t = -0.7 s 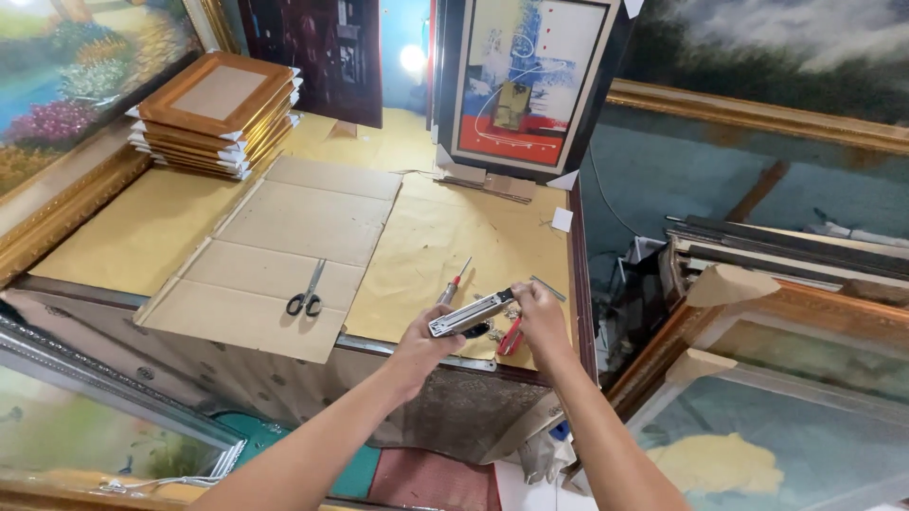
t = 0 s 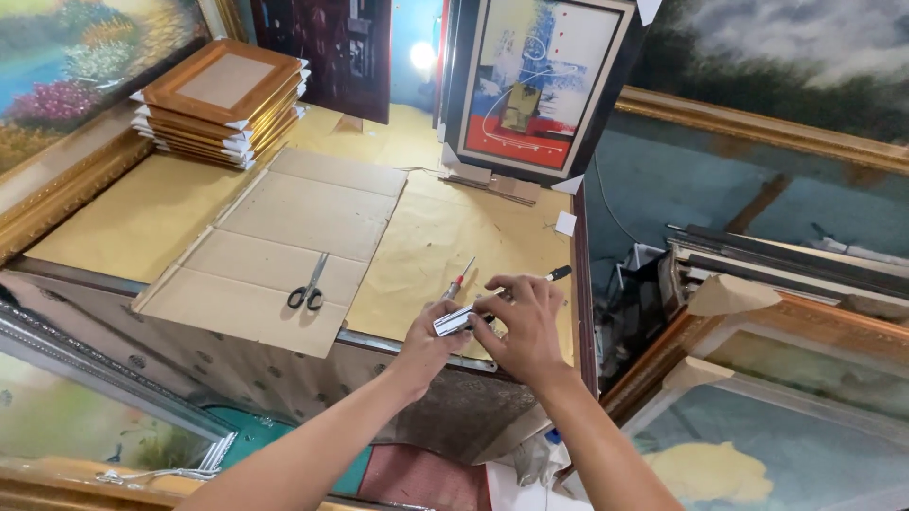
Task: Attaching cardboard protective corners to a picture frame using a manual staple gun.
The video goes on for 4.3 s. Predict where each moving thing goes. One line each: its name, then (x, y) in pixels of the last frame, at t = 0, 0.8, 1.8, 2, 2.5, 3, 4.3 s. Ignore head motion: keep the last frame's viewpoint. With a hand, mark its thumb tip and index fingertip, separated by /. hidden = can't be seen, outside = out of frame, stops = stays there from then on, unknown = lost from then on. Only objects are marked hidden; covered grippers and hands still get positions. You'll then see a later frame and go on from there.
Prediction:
metal manual staple gun: (473, 315) (490, 314) (479, 313) (479, 315) (473, 324) (474, 322) (467, 336)
right hand: (471, 318)/(478, 312) (555, 275)/(582, 263) (554, 304)/(557, 298) (553, 275)/(559, 261) (493, 325)/(491, 319) (502, 321)/(501, 309) (472, 374)/(474, 314)

